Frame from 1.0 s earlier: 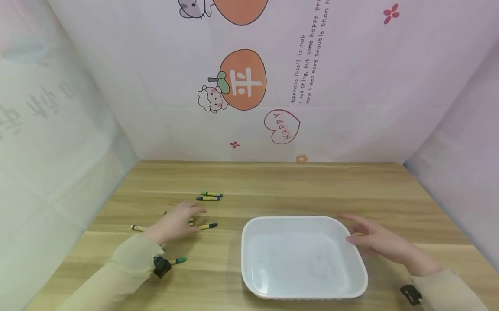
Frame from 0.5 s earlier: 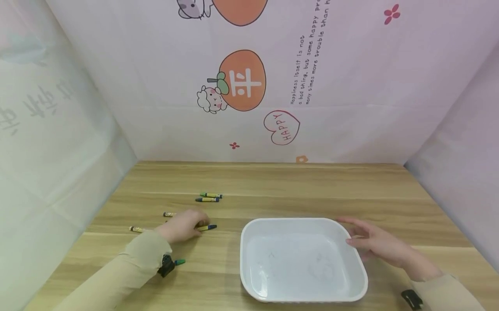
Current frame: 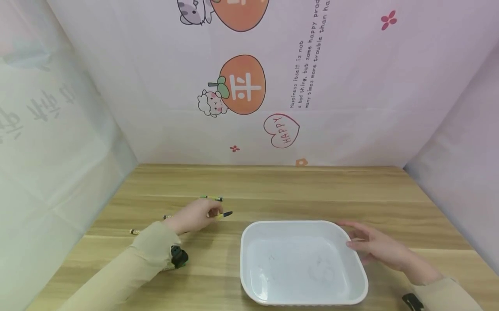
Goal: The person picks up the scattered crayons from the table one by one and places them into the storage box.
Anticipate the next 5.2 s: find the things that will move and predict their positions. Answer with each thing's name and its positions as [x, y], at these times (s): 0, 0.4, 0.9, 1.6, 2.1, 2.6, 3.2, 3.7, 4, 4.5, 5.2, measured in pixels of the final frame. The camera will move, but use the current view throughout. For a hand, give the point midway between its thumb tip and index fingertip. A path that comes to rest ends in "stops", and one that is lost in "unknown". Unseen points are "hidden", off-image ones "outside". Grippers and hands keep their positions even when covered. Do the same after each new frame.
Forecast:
dark blue crayon: [221, 215] [275, 215] [310, 247] [307, 249] stops
green crayon: [167, 271] [167, 271] [167, 271] [167, 271] [167, 271] [167, 271] [167, 271] [167, 271] [169, 272] [177, 263] [251, 229]
left hand: [226, 218] [278, 220] [312, 247] [307, 249] [304, 232] [237, 205] [195, 242] [186, 264] [186, 270] [190, 263] [259, 232]

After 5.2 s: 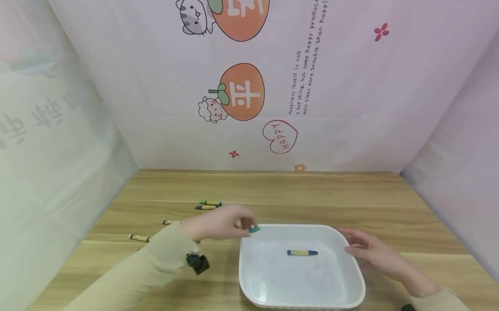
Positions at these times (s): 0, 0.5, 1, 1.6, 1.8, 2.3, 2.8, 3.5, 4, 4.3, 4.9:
green crayon: [249, 230] [306, 242] [308, 256] [307, 254] [306, 253] [298, 255] stops
left hand: [258, 235] [310, 246] [314, 261] [313, 261] [314, 260] [305, 238] [259, 230] [181, 247] [160, 261] stops

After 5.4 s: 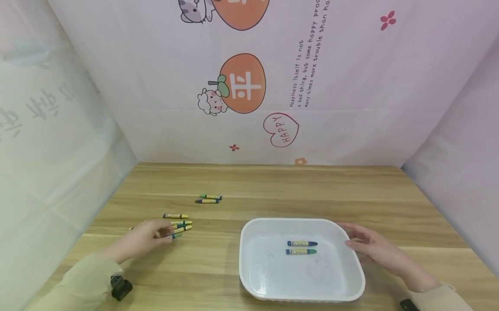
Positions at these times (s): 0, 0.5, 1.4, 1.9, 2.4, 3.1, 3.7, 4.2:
gray-green crayon: [172, 236] [229, 217] [308, 252] [309, 260] [308, 259] [302, 258] stops
left hand: [179, 239] [238, 223] [310, 254] [311, 263] [310, 261] [302, 235] [257, 211] [207, 212]

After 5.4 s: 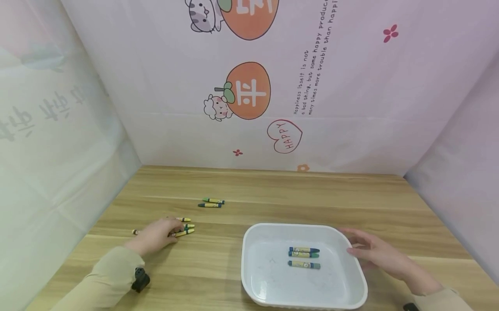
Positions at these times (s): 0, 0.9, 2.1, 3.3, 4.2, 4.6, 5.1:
pale yellow crayon: [181, 233] [195, 224] [306, 247] [309, 273] stops
left hand: [185, 236] [199, 226] [308, 248] [311, 272] [265, 236] [235, 240] [175, 235]

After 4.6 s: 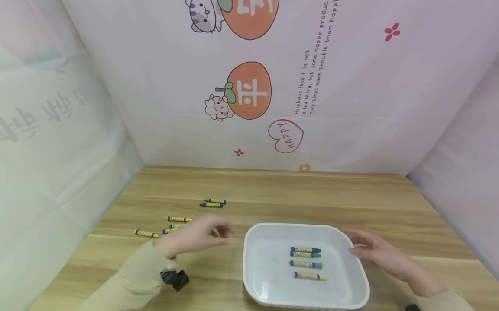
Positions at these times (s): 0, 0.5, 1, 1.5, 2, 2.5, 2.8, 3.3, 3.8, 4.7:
golden yellow crayon: [147, 233] [147, 233] [147, 233] [148, 234] [148, 238] [152, 227] [168, 222] [218, 213] [286, 222] [314, 257]
left hand: [236, 240] [177, 235] [153, 237] [159, 240] [156, 240] [161, 230] [176, 226] [226, 218] [294, 227] [319, 260]

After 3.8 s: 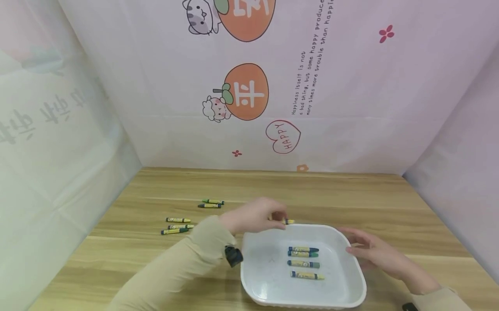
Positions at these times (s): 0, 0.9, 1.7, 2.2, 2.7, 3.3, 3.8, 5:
golden yellow crayon: [284, 222] [312, 256] [303, 259] stops
left hand: [291, 227] [317, 259] [316, 258] [310, 251] [271, 236] [222, 231] [186, 234] [186, 236]

